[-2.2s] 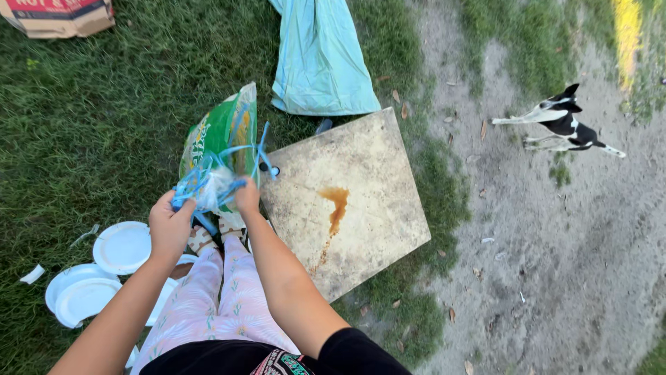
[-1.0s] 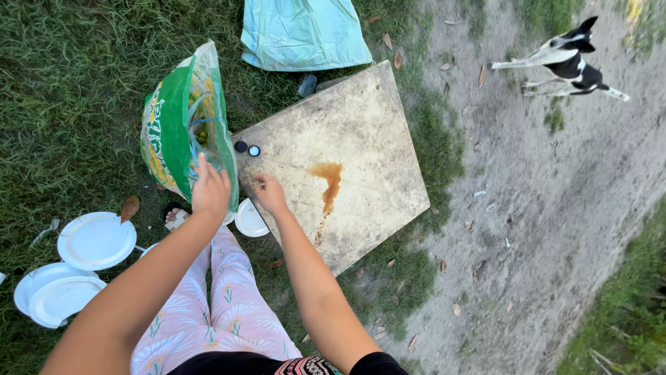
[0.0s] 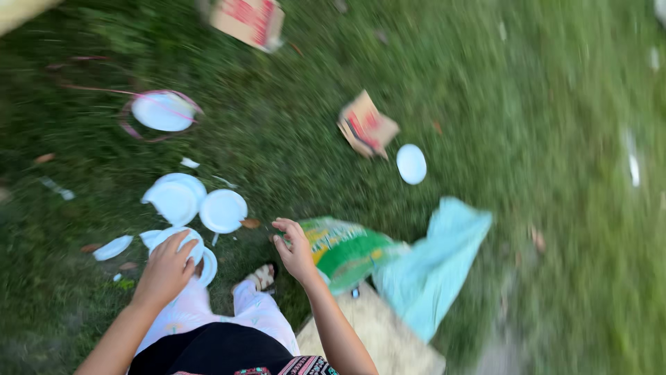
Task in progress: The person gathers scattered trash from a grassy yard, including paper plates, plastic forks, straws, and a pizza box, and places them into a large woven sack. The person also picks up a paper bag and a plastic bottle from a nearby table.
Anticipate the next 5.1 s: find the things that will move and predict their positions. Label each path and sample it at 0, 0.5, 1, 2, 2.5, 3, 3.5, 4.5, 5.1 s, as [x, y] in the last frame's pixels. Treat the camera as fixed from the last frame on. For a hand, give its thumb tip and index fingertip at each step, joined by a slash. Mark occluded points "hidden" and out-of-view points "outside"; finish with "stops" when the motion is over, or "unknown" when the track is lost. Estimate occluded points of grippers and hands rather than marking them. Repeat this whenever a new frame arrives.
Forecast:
left hand: [192, 259]/[195, 240] outside outside outside outside outside outside unknown
right hand: [275, 236]/[274, 222] [101, 301]/[96, 285] outside outside outside outside outside outside outside

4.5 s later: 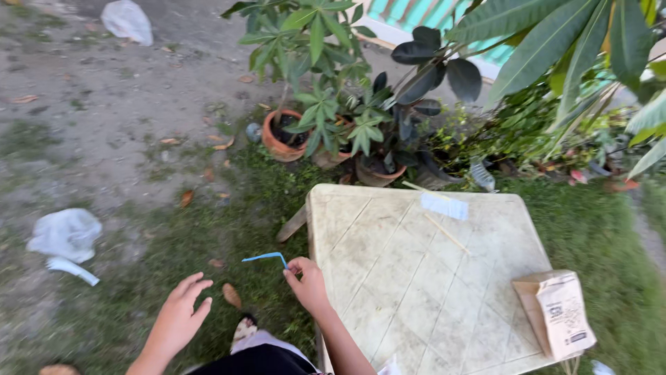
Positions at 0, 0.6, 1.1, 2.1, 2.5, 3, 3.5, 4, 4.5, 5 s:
bent blue strip: [278, 255] [315, 187] [345, 218] [446, 228] [439, 223] [439, 228] [430, 235] [352, 223] [293, 306] outside
yellow straw: [429, 192] [429, 192] [429, 192] [429, 192] [423, 196] [422, 196] [410, 202] [360, 213] [299, 317] outside
pale wooden stick: [447, 234] [447, 234] [447, 234] [447, 234] [446, 236] [439, 241] [426, 247] [349, 229] [280, 332] outside
clear plastic pouch: [444, 206] [444, 206] [444, 206] [444, 206] [444, 206] [448, 208] [432, 205] [377, 219] [300, 315] outside
left hand: [210, 300]/[210, 281] [227, 162]/[232, 153] [301, 154]/[311, 151] [415, 200]/[421, 195] [418, 197]/[417, 188] [416, 198]/[416, 195] [407, 202]/[407, 202] [354, 215]/[359, 214] [294, 316]/[302, 318] outside
right hand: [287, 273]/[291, 271] [314, 201]/[317, 201] [335, 226]/[338, 228] [446, 238]/[450, 237] [446, 235]/[450, 230] [442, 236]/[443, 235] [429, 243]/[432, 243] [351, 230]/[355, 230] [280, 331]/[282, 334] outside

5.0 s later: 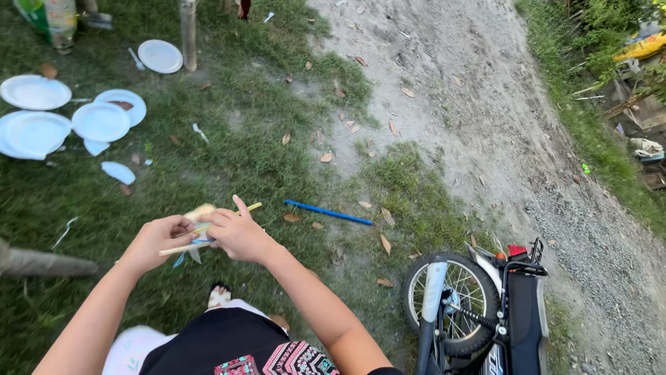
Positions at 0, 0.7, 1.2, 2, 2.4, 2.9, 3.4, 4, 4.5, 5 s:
bent blue strip: [194, 245] [184, 82] [191, 5] hidden hidden hidden hidden hidden hidden hidden
yellow straw: [208, 225] [205, 70] outside outside outside outside outside outside hidden hidden
pale wooden stick: [203, 245] [184, 82] [192, 7] outside outside outside outside hidden hidden hidden
clear plastic pouch: [198, 227] [188, 100] [205, 20] outside outside outside outside hidden hidden hidden
left hand: [194, 236]/[192, 232] [185, 80]/[186, 80] outside/[193, 7] outside outside outside outside outside outside outside
right hand: [216, 246]/[214, 240] [196, 82]/[193, 73] [205, 5]/outside outside outside outside outside outside outside outside

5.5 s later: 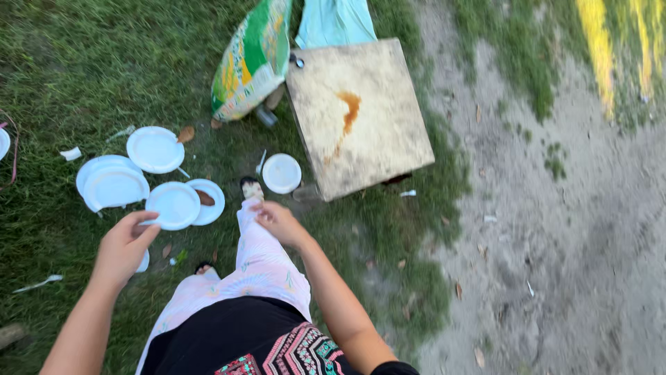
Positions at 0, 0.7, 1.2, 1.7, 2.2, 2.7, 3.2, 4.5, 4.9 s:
large white foam plate: [172, 205] [172, 205] [172, 205] [172, 205] [172, 206] [186, 202] [201, 202] [215, 200] hidden
small stained white plate: [281, 174] [281, 174] [281, 174] [281, 174] [281, 174] [281, 174] [282, 175] [219, 197] [215, 196]
bent white plastic fork: [242, 265] [242, 265] [242, 265] [242, 265] [246, 265] [276, 201] [284, 189] [239, 197] [250, 195]
left hand: [156, 229]/[154, 218] [218, 276]/[219, 269] [219, 246]/[218, 242] [214, 242]/[213, 240] [174, 228]/[172, 232] [187, 224]/[184, 228] [195, 224]/[198, 225] [199, 216]/[205, 217] [208, 213]/[205, 213]
right hand: [257, 220]/[253, 210] [298, 257]/[293, 251] [280, 238]/[279, 234] [241, 268]/[245, 270] [245, 266]/[249, 266] [274, 199]/[278, 199] [283, 192]/[283, 194] [241, 204]/[244, 199] [256, 188]/[257, 181]

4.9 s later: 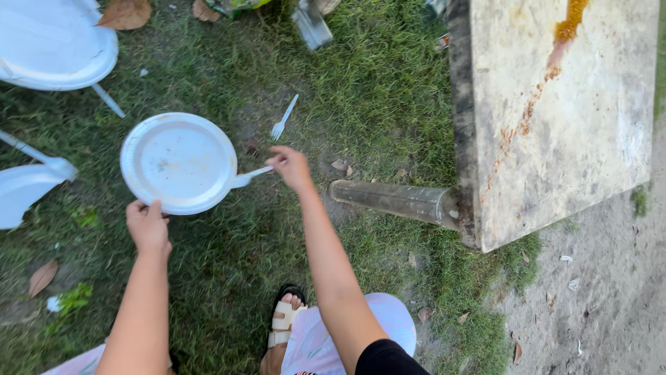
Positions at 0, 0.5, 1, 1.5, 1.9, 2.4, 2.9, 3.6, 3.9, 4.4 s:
small stained white plate: [179, 164] [153, 152] [152, 146] [140, 108] [69, 96] hidden hidden hidden hidden hidden
bent white plastic fork: [253, 174] [274, 126] [272, 125] [264, 101] [292, 108] hidden outside outside hidden hidden
white plastic fork: [284, 117] [286, 114] [291, 111] [264, 99] [284, 108] outside outside outside hidden hidden
left hand: [157, 199]/[150, 198] [136, 195]/[127, 194] [136, 190]/[127, 189] [123, 163]/[117, 162] [39, 192]/[26, 188] unknown
right hand: [268, 162]/[271, 149] [296, 121]/[285, 112] [287, 121]/[284, 116] [275, 115]/[280, 111] [294, 142]/[304, 137] outside outside outside outside unknown

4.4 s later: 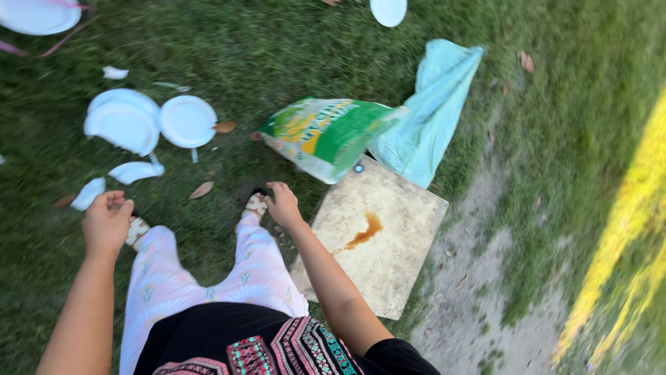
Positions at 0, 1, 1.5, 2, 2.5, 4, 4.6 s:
white plastic fork: [155, 161] [155, 161] [155, 161] [161, 176] hidden [163, 155] [195, 157]
small white plate fragment: [88, 194] [88, 194] [88, 194] [94, 192] [49, 176] [31, 125] [85, 122]
curved white plate rim fragment: [134, 171] [134, 171] [134, 171] [136, 174] [132, 181] [145, 133] [203, 135]
broken white foam plate: [121, 126] [121, 126] [121, 126] [121, 126] [121, 126] [115, 136] [194, 117]
white foam plate: [125, 103] [125, 103] [125, 103] [125, 103] [125, 103] [132, 108] [207, 109]
left hand: [132, 203]/[122, 197] [65, 217]/[58, 211] [94, 209]/[87, 196] [94, 205]/[85, 188] [68, 189]/[34, 170] [59, 137]/[20, 126] [104, 136]/[74, 117]
right hand: [267, 199]/[270, 185] [168, 177]/[167, 169] [168, 168]/[161, 162] [162, 180]/[160, 176] [143, 184]/[142, 179] [147, 137]/[157, 124] [200, 134]/[208, 135]

